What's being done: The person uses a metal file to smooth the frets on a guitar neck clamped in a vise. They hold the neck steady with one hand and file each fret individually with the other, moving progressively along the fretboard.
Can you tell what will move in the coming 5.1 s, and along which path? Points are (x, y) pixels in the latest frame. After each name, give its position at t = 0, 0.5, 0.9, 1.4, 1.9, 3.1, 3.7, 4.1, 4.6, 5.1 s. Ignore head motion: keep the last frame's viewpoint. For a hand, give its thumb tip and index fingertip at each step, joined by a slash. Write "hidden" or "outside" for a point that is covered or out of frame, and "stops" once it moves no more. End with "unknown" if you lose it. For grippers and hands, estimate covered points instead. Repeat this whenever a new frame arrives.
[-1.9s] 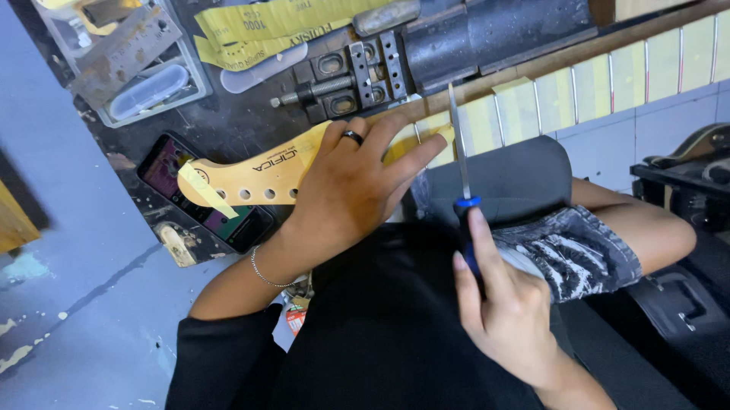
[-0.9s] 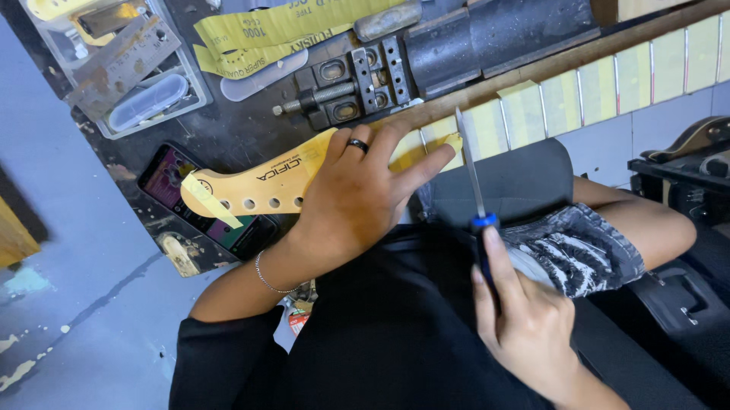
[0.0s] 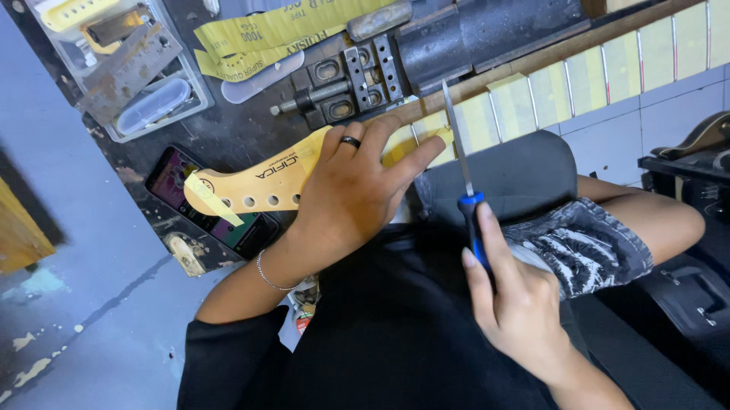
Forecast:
metal file with blue and black handle: (471, 199) (483, 229) (479, 221) (474, 201) (482, 222) (466, 172) (458, 246) (459, 240) (464, 243) (465, 224)
left hand: (408, 163)/(435, 142) (385, 164)/(435, 147) (400, 162)/(437, 141) (403, 168)/(438, 143) (403, 165)/(439, 143) (406, 161)/(436, 142) (405, 176)/(402, 171) (400, 185)/(408, 175) (397, 189)/(411, 177) (394, 187)/(407, 175)
right hand: (472, 256)/(487, 210) (485, 288)/(501, 241) (486, 280)/(501, 224) (483, 260)/(495, 202) (491, 278)/(501, 224) (472, 232)/(488, 178) (465, 299)/(475, 257) (469, 297)/(477, 248) (473, 299)/(479, 254) (488, 284)/(482, 225)

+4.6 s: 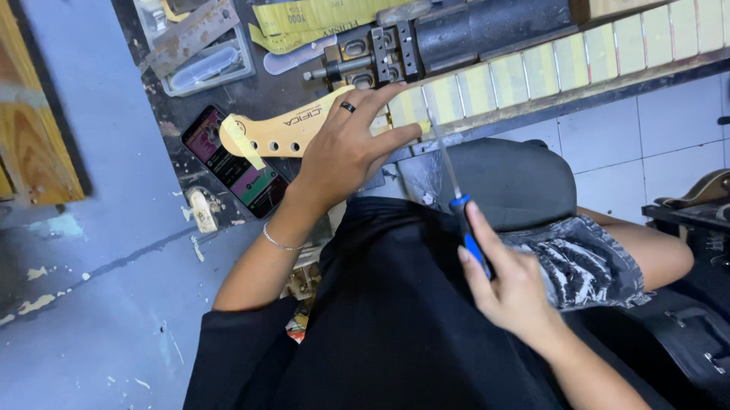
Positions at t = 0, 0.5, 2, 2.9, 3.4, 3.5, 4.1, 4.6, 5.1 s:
metal file with blue and black handle: (460, 200) (462, 181) (454, 205) (457, 198) (454, 194) (453, 192) (440, 156) (441, 147) (451, 160)
left hand: (404, 136)/(416, 129) (401, 135)/(413, 128) (402, 132)/(415, 123) (404, 131)/(414, 116) stops
right hand: (465, 256)/(473, 209) (479, 235)/(477, 184) (462, 255)/(466, 213) (474, 247)/(474, 202) (469, 246)/(469, 199) (463, 246)/(464, 201) (451, 210)/(453, 159) (455, 199)/(456, 148) (477, 205)/(474, 157)

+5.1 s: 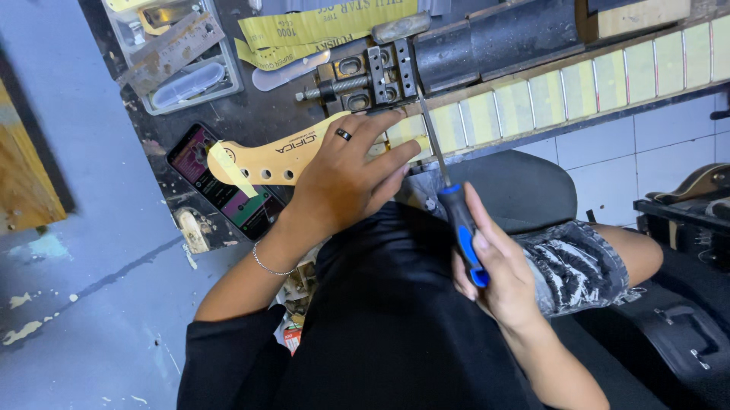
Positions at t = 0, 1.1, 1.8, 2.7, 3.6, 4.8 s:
metal file with blue and black handle: (449, 190) (449, 220) (447, 205) (450, 191) (463, 232) (453, 209)
right hand: (476, 239)/(472, 185) (459, 275)/(461, 228) (463, 261)/(462, 208) (476, 242)/(464, 189) (495, 277)/(483, 227) (473, 260)/(463, 207)

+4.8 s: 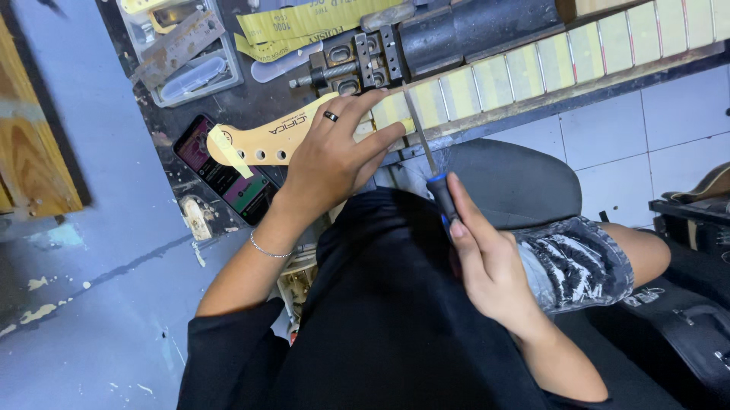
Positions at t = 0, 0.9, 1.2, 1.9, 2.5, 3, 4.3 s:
metal file with blue and black handle: (437, 179) (438, 215) (424, 170) (430, 191) (435, 204) (425, 170) (435, 205)
right hand: (458, 228)/(447, 177) (438, 265)/(440, 226) (425, 215)/(428, 175) (434, 240)/(439, 197) (441, 257)/(446, 214) (429, 222)/(436, 173) (442, 257)/(446, 212)

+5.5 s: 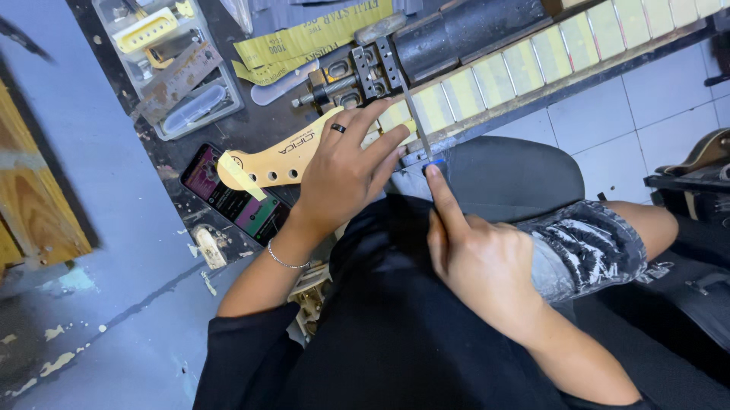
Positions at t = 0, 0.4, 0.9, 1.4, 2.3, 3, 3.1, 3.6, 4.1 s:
metal file with blue and black handle: (432, 165) (434, 170) (456, 168) (462, 214) (458, 217) (453, 209) (455, 209) (458, 219) (459, 220)
right hand: (436, 215)/(434, 169) (437, 217)/(436, 175) (462, 223)/(476, 163) (473, 268)/(478, 221) (479, 273)/(470, 233) (462, 263)/(468, 219) (465, 261)/(469, 217) (472, 271)/(474, 229) (471, 272)/(475, 230)

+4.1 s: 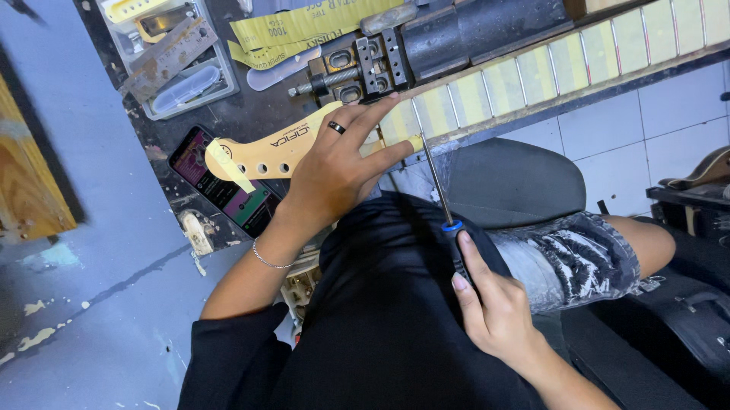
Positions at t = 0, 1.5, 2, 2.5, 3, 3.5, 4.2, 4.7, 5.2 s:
metal file with blue and black handle: (452, 227) (453, 221) (450, 210) (451, 206) (446, 194) (444, 182) (455, 211) (452, 203) (449, 196)
left hand: (391, 152)/(406, 143) (397, 149)/(411, 142) (395, 153)/(410, 143) (398, 153)/(410, 142) (401, 149)/(410, 137) (400, 147)/(410, 135) (396, 149)/(406, 129) stops
right hand: (460, 281)/(468, 238) (469, 272)/(470, 226) (460, 265)/(463, 218) (463, 261)/(465, 211) (462, 247)/(462, 196) (462, 233)/(461, 181) (479, 262)/(474, 213) (472, 255)/(470, 205) (466, 252)/(464, 199)

